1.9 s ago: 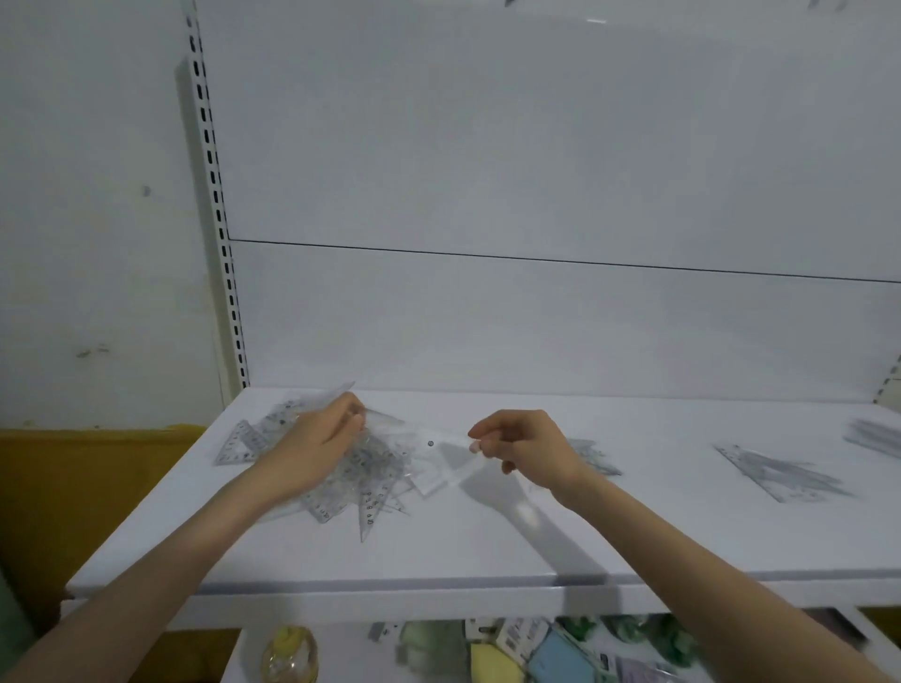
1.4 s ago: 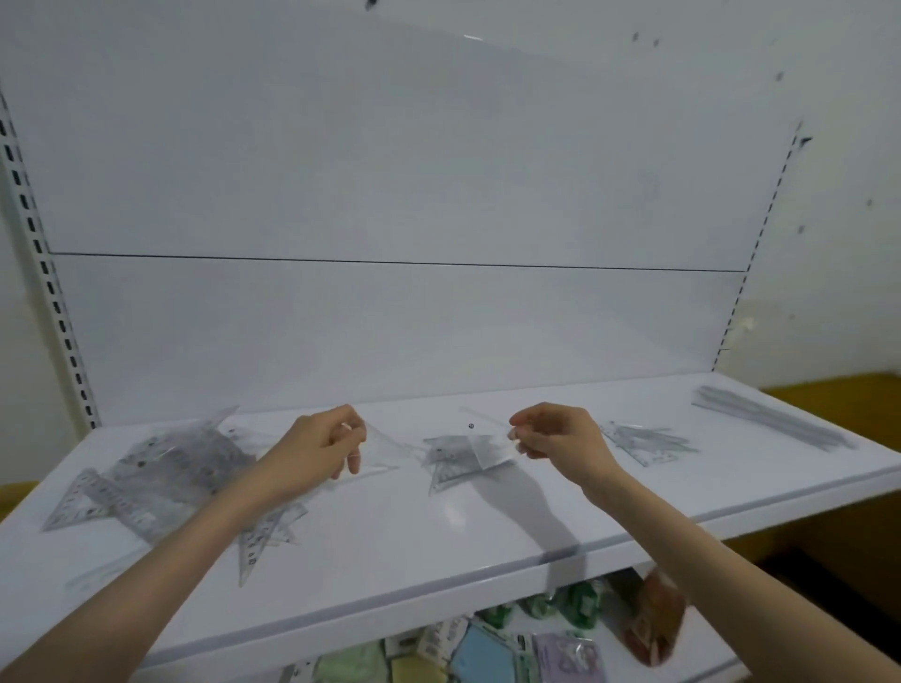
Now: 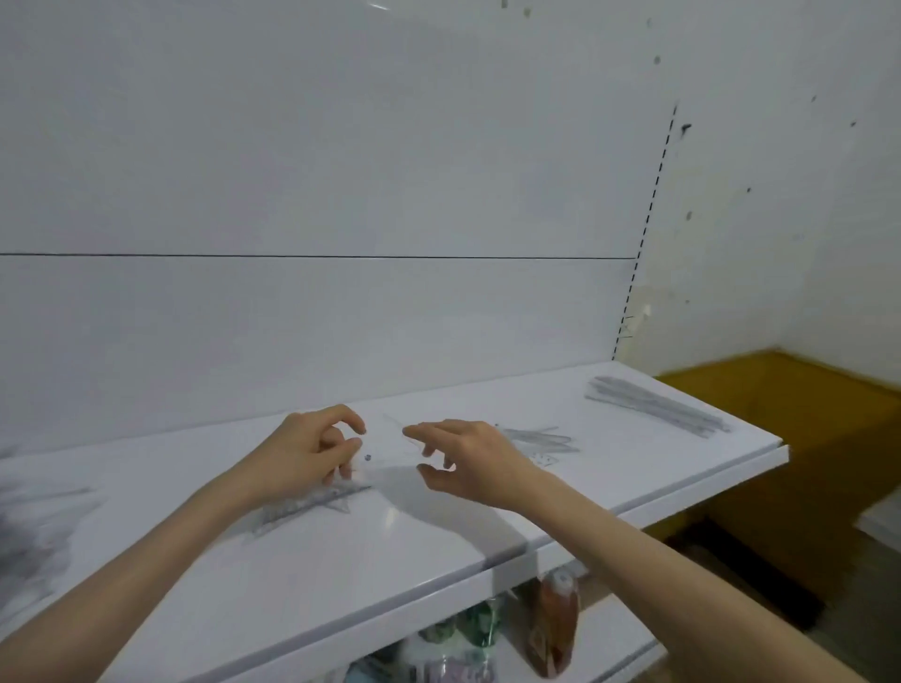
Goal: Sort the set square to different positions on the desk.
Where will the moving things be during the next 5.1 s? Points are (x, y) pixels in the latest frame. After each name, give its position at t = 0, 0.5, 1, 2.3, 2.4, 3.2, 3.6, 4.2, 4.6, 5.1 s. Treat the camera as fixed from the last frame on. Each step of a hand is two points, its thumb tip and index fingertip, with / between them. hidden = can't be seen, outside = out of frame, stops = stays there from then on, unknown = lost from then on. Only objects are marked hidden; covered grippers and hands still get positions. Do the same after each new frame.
clear narrow set square: (380, 445) (545, 425) (543, 431) hidden hidden hidden hidden hidden hidden hidden
clear narrow set square: hidden hidden hidden hidden hidden hidden hidden outside (42, 545) (107, 494)
left hand: (355, 439)/(364, 438) (481, 421)/(482, 417) (469, 418)/(470, 418) outside outside outside outside outside outside outside
right hand: (424, 474)/(409, 439) (571, 424)/(558, 418) (601, 400)/(575, 395) (4, 541)/(11, 525) (13, 531)/(21, 520) (9, 599)/outside (4, 595)/(9, 603) (60, 554)/(20, 574) (127, 535)/(96, 537) (198, 483)/(179, 478)

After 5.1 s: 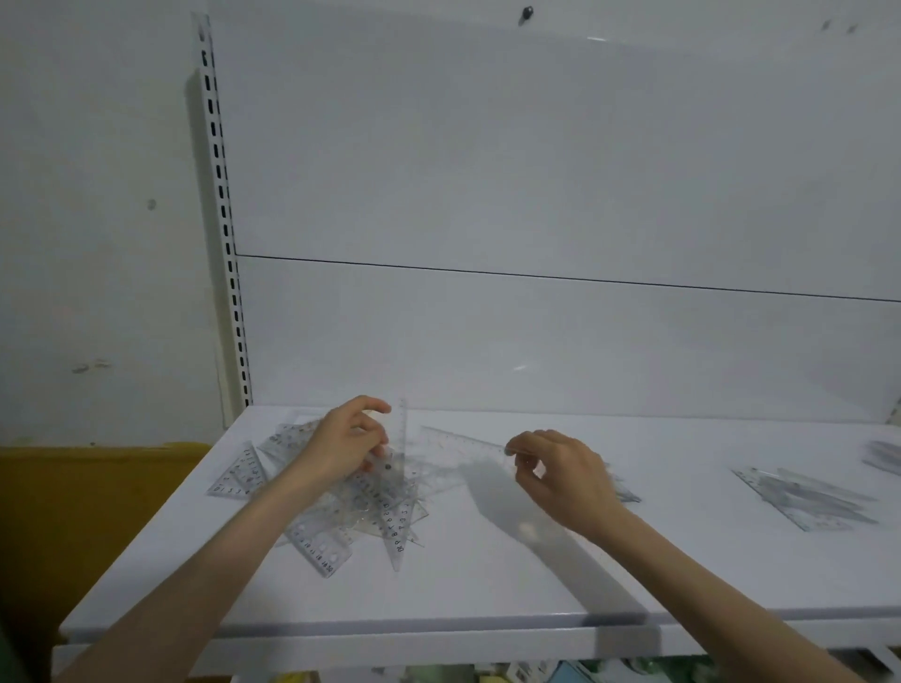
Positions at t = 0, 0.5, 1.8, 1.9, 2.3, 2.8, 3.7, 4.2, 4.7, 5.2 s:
clear narrow set square: (462, 453) (671, 457) hidden hidden hidden hidden hidden hidden hidden hidden
clear isosceles set square: (393, 444) (592, 446) (837, 465) (821, 469) (643, 464) (565, 459) hidden hidden hidden hidden
clear straight ruler: hidden hidden hidden hidden hidden hidden hidden hidden (296, 444) (412, 506)
clear straight ruler with black markings: (301, 527) hidden hidden hidden hidden hidden (293, 517) (307, 524) (319, 532) (360, 553)
left hand: (375, 434)/(391, 416) (592, 459)/(597, 433) (854, 480)/(849, 430) (847, 480)/(831, 427) (607, 491)/(605, 448) (340, 498)/(355, 477) (279, 498)/(304, 482) (294, 506)/(315, 482) (309, 527)/(337, 497) (353, 541)/(371, 517)
right hand: (525, 462)/(507, 454) (709, 495)/(702, 458) (858, 489)/(838, 453) (834, 479)/(815, 460) (678, 468)/(693, 477) (595, 449)/(571, 449) (307, 549)/(327, 513) (324, 517)/(334, 498) (302, 454)/(292, 434) (384, 549)/(422, 526)

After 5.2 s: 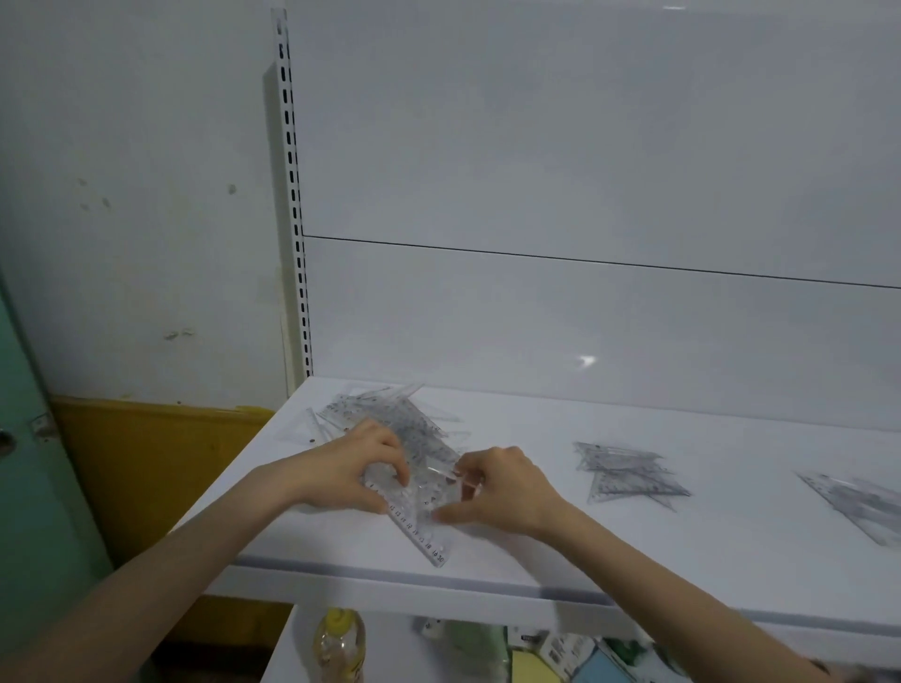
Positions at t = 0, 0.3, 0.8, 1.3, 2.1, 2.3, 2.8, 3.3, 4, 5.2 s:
clear straight ruler: (453, 476) (485, 501) (593, 499) (697, 494) outside outside hidden hidden hidden hidden
clear straight ruler with black markings: (404, 510) (415, 512) (473, 482) (564, 448) outside outside outside outside outside hidden
left hand: (397, 503)/(414, 483) (403, 513)/(424, 487) (433, 490)/(447, 461) (535, 458)/(540, 419) outside outside outside outside outside (364, 491)/(333, 441)
right hand: (426, 512)/(462, 496) (451, 524)/(453, 517) (529, 474)/(528, 481) (659, 433)/(671, 422) outside outside outside outside outside (407, 452)/(420, 441)

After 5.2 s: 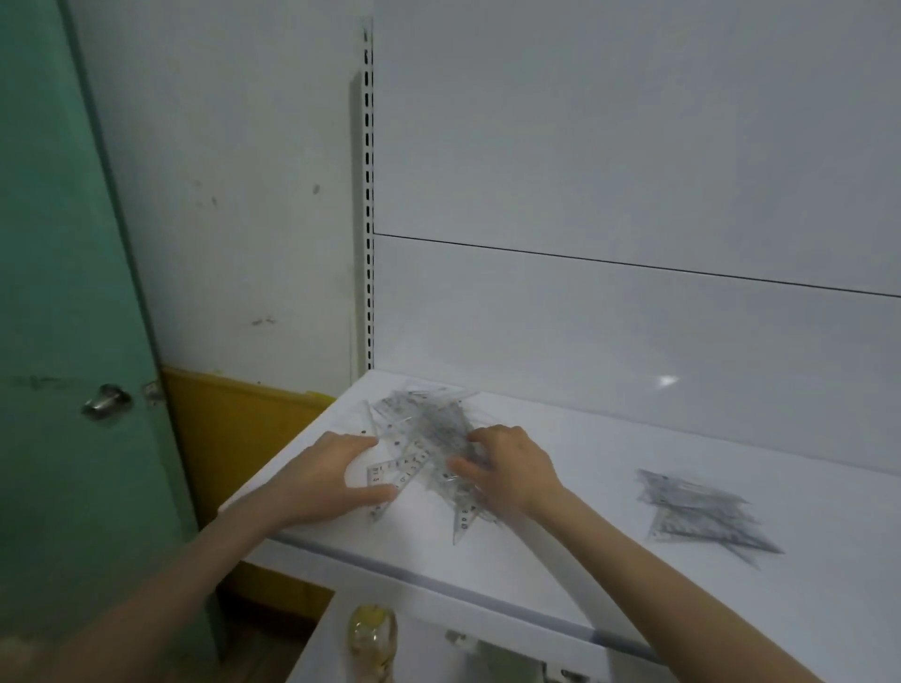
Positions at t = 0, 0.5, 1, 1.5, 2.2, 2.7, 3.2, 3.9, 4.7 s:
clear set square with black markings: (394, 476) (385, 454) (334, 455) (351, 446) (569, 451) (565, 455) (697, 510) (706, 498) hidden
clear isosceles set square: hidden hidden (404, 452) (398, 461) (657, 526) (694, 500) hidden hidden hidden
left hand: (402, 487)/(380, 434) (394, 471)/(389, 424) (350, 469)/(343, 423) (353, 469)/(356, 413) (553, 476)/(579, 428) (562, 481)/(561, 429) (692, 533)/(697, 463) (543, 485)/(548, 445) (417, 468)/(415, 425)
right hand: (450, 455)/(466, 445) (491, 447)/(493, 439) (410, 456)/(429, 458) (444, 467)/(423, 460) (744, 530)/(740, 536) (751, 531)/(721, 510) (742, 552)/(726, 493) (787, 570)/(766, 543) (485, 489)/(470, 472)

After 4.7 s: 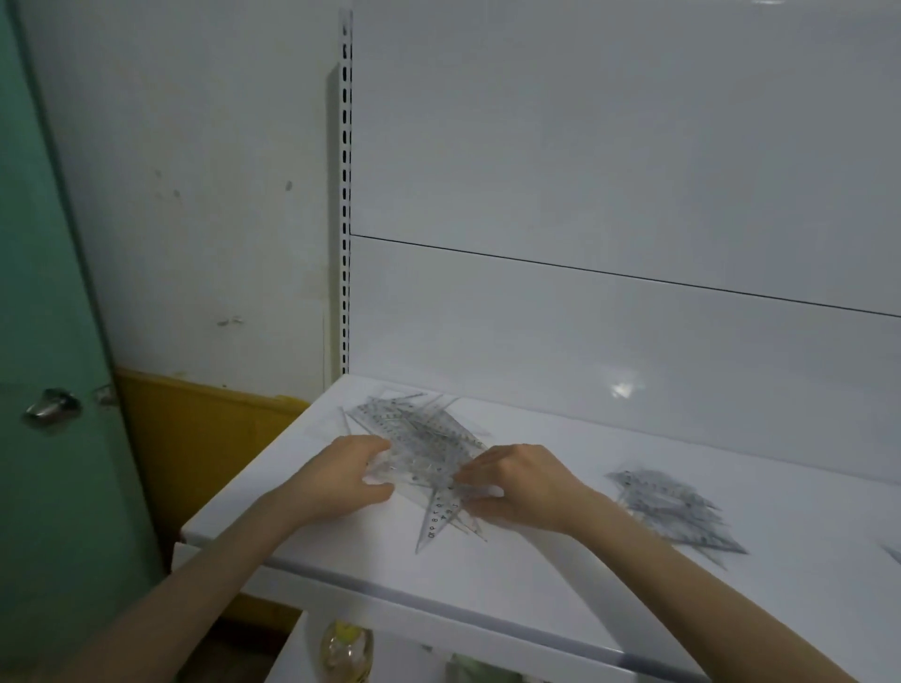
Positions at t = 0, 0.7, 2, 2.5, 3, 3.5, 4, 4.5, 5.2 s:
clear straight ruler: (458, 482) (501, 467) outside outside hidden hidden hidden hidden hidden
clear isosceles set square: (386, 468) (383, 440) outside outside outside outside (689, 500) (650, 487) hidden
left hand: (396, 479)/(393, 434) (375, 428)/(392, 430) outside outside outside (899, 581)/(892, 548) (632, 565)/(644, 540) (509, 520)/(521, 505) (333, 526)/(342, 512)
right hand: (467, 499)/(451, 482) (559, 466)/(545, 463) outside outside outside outside (718, 501)/(706, 481) (672, 475)/(656, 460) (482, 497)/(473, 450)

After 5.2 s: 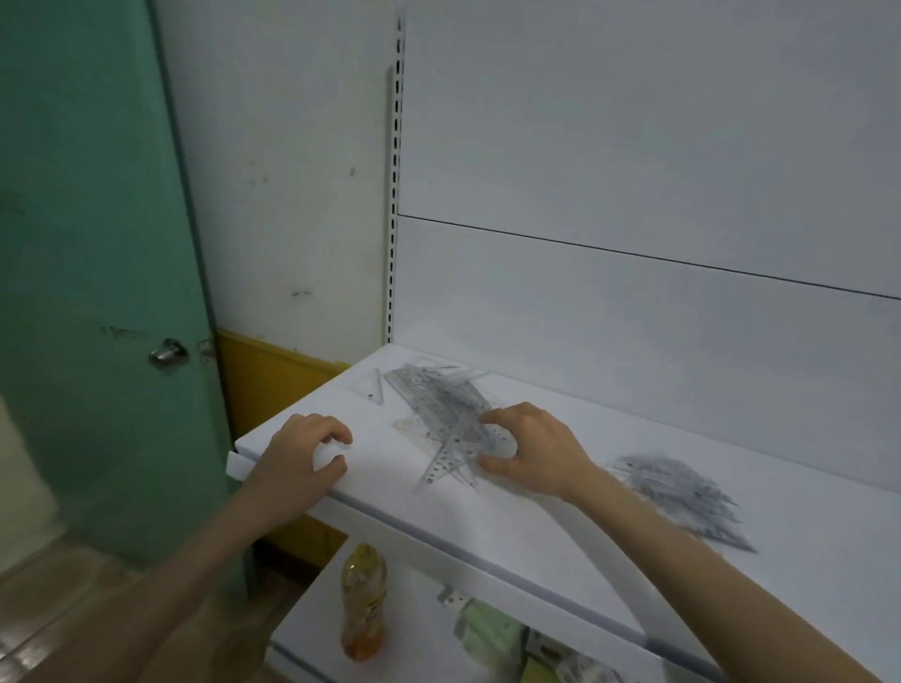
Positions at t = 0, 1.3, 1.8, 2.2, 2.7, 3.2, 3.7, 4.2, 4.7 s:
clear narrow set square: hidden (428, 412) (508, 421) (834, 571) outside outside hidden hidden hidden
clear isosceles set square: (369, 389) (318, 404) (398, 364) (631, 455) outside (883, 568) outside (706, 470) (637, 444)
left hand: (343, 455)/(351, 444) (320, 390)/(318, 388) (414, 390)/(402, 363) (637, 473)/(657, 430) outside (889, 599)/(868, 526) outside (641, 468)/(631, 412) (401, 387)/(406, 376)
right hand: (478, 451)/(478, 411) (442, 448)/(430, 428) (512, 457)/(506, 445) (850, 596)/(849, 583) outside outside outside (741, 462)/(761, 488) (648, 415)/(670, 447)

